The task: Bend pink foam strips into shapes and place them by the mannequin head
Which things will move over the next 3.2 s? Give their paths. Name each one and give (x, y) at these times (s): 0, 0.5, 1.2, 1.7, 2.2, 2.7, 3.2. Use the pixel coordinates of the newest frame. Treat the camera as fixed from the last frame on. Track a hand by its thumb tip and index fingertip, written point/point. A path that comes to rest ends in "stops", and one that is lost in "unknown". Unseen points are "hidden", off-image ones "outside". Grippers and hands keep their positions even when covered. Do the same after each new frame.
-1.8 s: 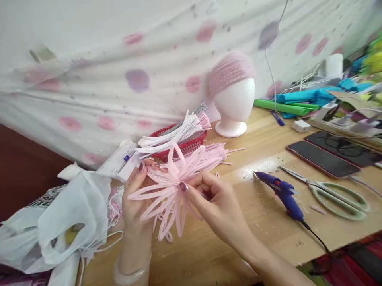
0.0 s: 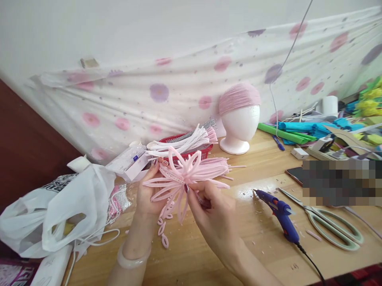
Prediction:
pink looped foam strip flower: (182, 183) (183, 182) (181, 182) (182, 183) (179, 184) (185, 184) (194, 186)
left hand: (159, 164)/(161, 159) (158, 162)/(159, 160) (154, 162)/(158, 161) (152, 163)/(155, 162) (155, 160)/(157, 160) (165, 160)/(163, 162) (179, 166)/(178, 163)
right hand: (192, 191)/(189, 193) (193, 188)/(192, 195) (191, 187)/(189, 193) (191, 188)/(189, 195) (188, 193)/(184, 196) (194, 191)/(193, 197) (201, 189)/(202, 194)

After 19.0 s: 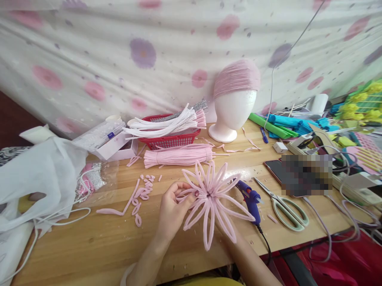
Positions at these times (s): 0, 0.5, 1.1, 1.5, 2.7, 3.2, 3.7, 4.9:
pink looped foam strip flower: (208, 195) (199, 203) (191, 194) (189, 193) (186, 175) (188, 181) (190, 180) (187, 175)
left hand: (198, 191)/(189, 188) (187, 194)/(182, 182) (180, 191)/(177, 191) (177, 182)/(176, 187) (186, 187)/(173, 178) (181, 193)/(175, 181) (179, 183)/(168, 174) (170, 181)/(167, 174)

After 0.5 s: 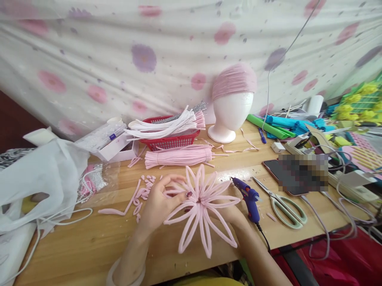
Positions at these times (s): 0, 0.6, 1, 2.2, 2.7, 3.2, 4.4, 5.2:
pink looped foam strip flower: (199, 201) (191, 192) (189, 192) (186, 175) (188, 180) (190, 179) (187, 174) (187, 174)
left hand: (188, 193)/(182, 181) (181, 190)/(177, 190) (178, 181)/(176, 187) (186, 186)/(174, 178) (182, 192)/(176, 181) (180, 182)/(169, 174) (171, 180)/(168, 174) (191, 189)/(191, 184)

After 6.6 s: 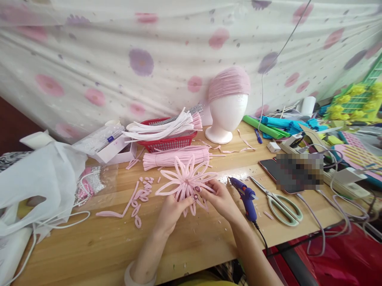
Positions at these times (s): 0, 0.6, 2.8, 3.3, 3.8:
pink looped foam strip flower: (186, 181) (186, 179) (204, 159) (203, 169) (183, 151)
left hand: (196, 195)/(193, 184) (195, 195)/(191, 194) unknown
right hand: (197, 188)/(197, 187) (211, 174)/(211, 183) (204, 171)/(202, 177) unknown

